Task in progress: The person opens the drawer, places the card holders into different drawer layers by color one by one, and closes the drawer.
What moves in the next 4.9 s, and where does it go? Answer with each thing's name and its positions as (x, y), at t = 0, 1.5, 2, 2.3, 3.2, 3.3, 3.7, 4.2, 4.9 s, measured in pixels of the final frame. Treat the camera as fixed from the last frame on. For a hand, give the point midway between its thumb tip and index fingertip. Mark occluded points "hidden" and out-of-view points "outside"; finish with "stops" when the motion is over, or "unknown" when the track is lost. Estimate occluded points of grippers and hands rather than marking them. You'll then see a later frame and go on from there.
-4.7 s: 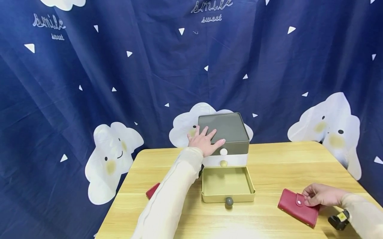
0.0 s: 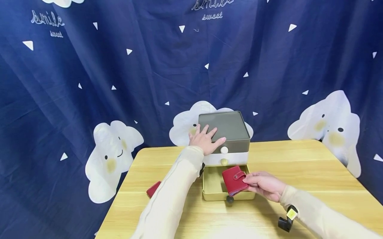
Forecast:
red card holder: (235, 180) (214, 179) (212, 179) stops
right hand: (243, 182) (218, 181) (216, 183) (216, 184) (219, 188) (220, 188) (221, 188) (222, 182) (232, 171)

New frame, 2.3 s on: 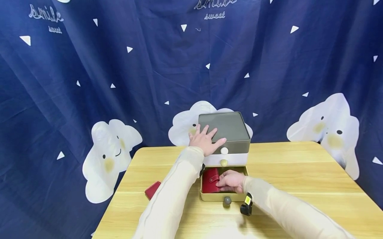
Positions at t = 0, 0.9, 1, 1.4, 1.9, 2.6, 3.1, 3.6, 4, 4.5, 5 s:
right hand: (215, 185) (219, 189) (220, 189) (221, 189) (222, 183) (232, 172) (241, 161) (240, 148) (232, 138) (226, 138) (223, 137)

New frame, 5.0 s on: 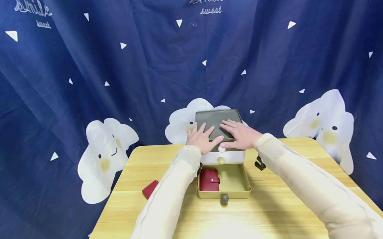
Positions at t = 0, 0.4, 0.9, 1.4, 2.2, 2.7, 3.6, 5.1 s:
red card holder: (150, 190) (150, 190) (150, 190) (150, 190) (150, 190) (150, 190) (150, 190) (157, 196)

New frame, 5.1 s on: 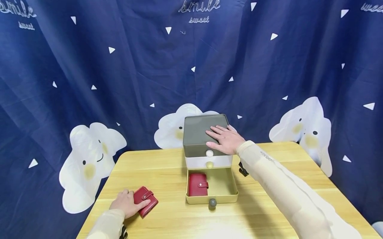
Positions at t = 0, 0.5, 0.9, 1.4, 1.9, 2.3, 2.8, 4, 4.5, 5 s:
red card holder: (145, 201) (146, 201) (149, 200) (154, 196) (156, 193) (159, 193) (164, 190) (167, 187) (175, 185) (183, 183)
left hand: (139, 200) (140, 202) (142, 200) (148, 196) (150, 192) (152, 191) (155, 189) (160, 185) (166, 180) unknown

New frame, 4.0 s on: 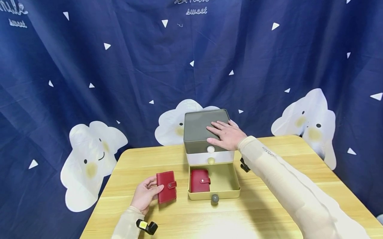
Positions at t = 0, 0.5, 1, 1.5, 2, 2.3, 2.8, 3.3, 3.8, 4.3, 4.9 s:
red card holder: (166, 187) (173, 184) (181, 181) (189, 179) (198, 179) (202, 178) (208, 178) (215, 178) (219, 178) (224, 178) (226, 179)
left hand: (161, 183) (167, 177) unknown

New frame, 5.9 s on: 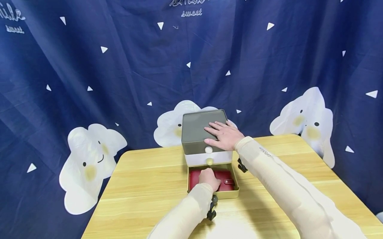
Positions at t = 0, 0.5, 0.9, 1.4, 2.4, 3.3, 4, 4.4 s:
left hand: (217, 180) (218, 179) (213, 182) (208, 189) (210, 202) (217, 201) stops

